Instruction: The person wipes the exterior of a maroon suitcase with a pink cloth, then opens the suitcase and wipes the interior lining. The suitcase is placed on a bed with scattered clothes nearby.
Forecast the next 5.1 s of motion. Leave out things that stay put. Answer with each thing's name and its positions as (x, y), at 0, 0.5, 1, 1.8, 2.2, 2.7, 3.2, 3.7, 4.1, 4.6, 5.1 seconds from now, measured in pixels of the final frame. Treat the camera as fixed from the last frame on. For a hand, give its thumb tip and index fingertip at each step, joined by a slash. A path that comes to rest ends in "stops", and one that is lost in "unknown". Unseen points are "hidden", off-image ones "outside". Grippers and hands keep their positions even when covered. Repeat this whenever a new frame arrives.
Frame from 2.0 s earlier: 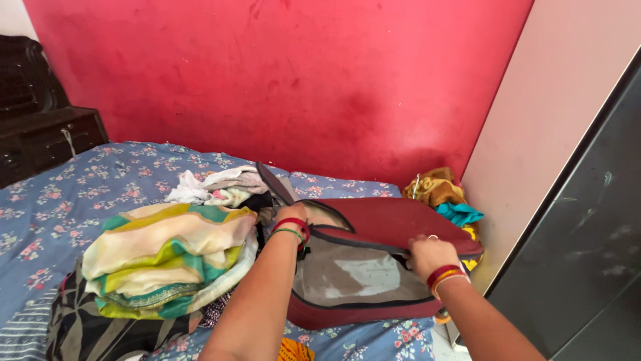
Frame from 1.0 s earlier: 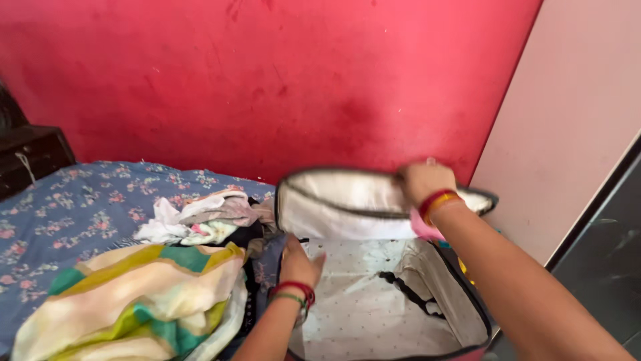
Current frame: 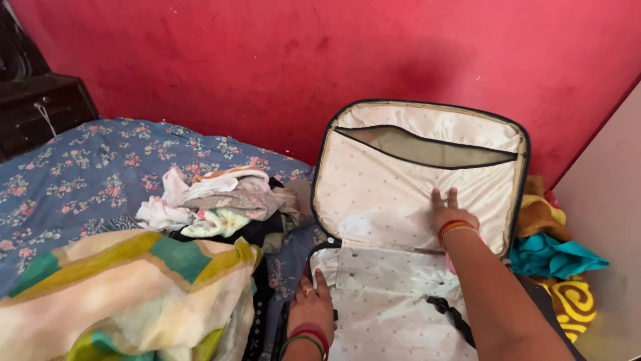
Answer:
maroon suitcase: (411, 246) (408, 266) (412, 296) (412, 328) (412, 346) outside (401, 334) (394, 306) (406, 281) (424, 354) outside
pink cloth: (450, 263) (455, 300) (457, 301) outside outside outside (470, 286) (432, 284) (505, 257) (432, 233) outside
left hand: (335, 328)/(313, 270) (338, 330)/(317, 269) (341, 329)/(318, 270) outside outside outside (354, 268)/(327, 253) (310, 244)/(307, 237) (324, 237)/(309, 222) (391, 176)/(383, 166) (374, 259)/(372, 234)
right hand: (446, 226)/(437, 189) (458, 273)/(436, 235) (449, 273)/(443, 252) outside outside outside (479, 294)/(476, 283) (455, 307)/(437, 280) (506, 258)/(505, 255) (455, 240)/(439, 218) outside

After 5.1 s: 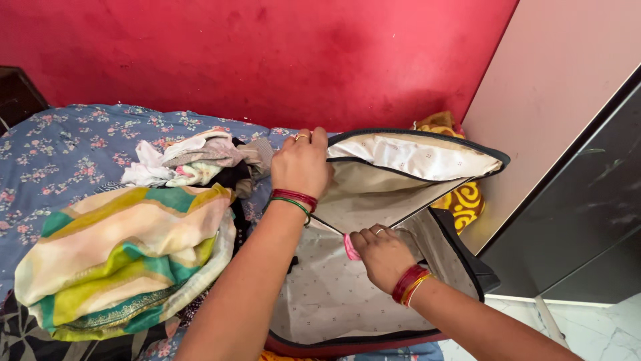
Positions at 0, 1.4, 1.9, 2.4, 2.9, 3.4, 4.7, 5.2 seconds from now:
maroon suitcase: (376, 251) (372, 209) (356, 211) (361, 212) (361, 217) (373, 200) (362, 210) (373, 208)
pink cloth: (352, 247) (323, 112) (444, 106) (331, 126) (487, 114) (299, 109) (415, 141) (349, 173)
left hand: (319, 161)/(316, 144) (320, 125)/(314, 129) (322, 136)/(319, 140) (322, 133)/(316, 137) (324, 140)/(312, 142) (293, 120)/(291, 112) (284, 138)/(273, 147) (282, 127)/(264, 135)
right hand: (369, 255)/(356, 241) (319, 144)/(331, 114) (424, 121)/(453, 94) (339, 146)/(333, 113) (453, 121)/(462, 112) (302, 138)/(306, 105) (414, 155)/(421, 147) (354, 179)/(360, 163)

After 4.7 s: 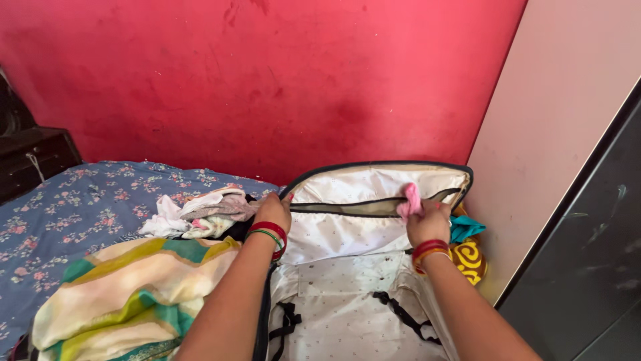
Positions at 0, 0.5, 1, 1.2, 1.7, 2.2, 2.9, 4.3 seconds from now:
maroon suitcase: (361, 266) (371, 264) (355, 242) (351, 244) (359, 243) (368, 245) (370, 247) (363, 246)
pink cloth: (410, 202) (348, 229) (365, 198) (362, 195) (374, 188) (289, 196) (288, 231) (345, 222)
left hand: (290, 195)/(279, 203) (288, 185)/(271, 191) (283, 228)/(282, 224) (286, 230)/(287, 223) (284, 230)/(285, 224) (286, 234)/(285, 225) (280, 246)/(277, 231) (277, 247)/(270, 230)
right hand: (409, 214)/(415, 207) (353, 235)/(359, 221) (369, 203)/(370, 196) (348, 203)/(355, 192) (371, 206)/(374, 190) (299, 219)/(294, 203) (297, 244)/(292, 232) (334, 240)/(339, 239)

